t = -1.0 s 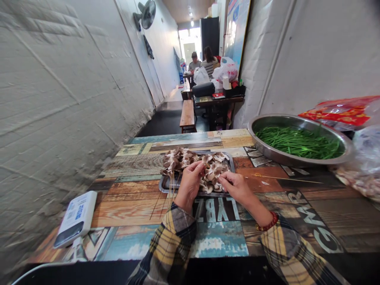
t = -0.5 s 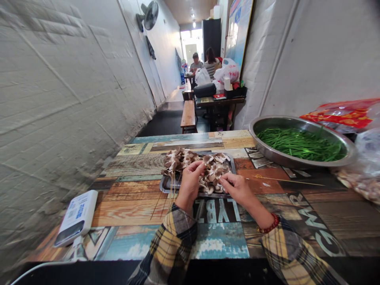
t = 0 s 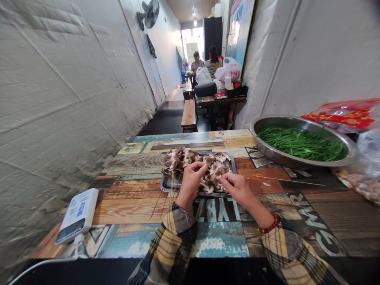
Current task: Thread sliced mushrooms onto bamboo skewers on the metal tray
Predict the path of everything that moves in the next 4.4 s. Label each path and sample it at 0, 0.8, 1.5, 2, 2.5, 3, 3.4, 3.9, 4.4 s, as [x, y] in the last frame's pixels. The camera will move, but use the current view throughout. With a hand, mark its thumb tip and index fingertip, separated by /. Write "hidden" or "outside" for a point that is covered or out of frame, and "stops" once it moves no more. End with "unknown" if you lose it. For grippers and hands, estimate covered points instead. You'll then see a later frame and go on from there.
small mushroom slice: [205, 165] [207, 167] [207, 169] [203, 163] [202, 171] [203, 174] [206, 163] [205, 167] [199, 168]
left hand: [210, 166]/[209, 168] [210, 165]/[211, 168] [211, 167]/[208, 174] [206, 162]/[207, 160] [202, 173]/[205, 173] [204, 176]/[204, 177] [209, 167]/[206, 160] [207, 167]/[204, 159] [199, 164]/[196, 164]
right hand: [220, 179]/[220, 186] [220, 178]/[220, 185] [221, 180]/[218, 185] [225, 174]/[224, 181] [230, 170]/[228, 175] [229, 170]/[227, 175] [228, 172]/[226, 178] [225, 174]/[224, 181] [221, 181]/[221, 188]

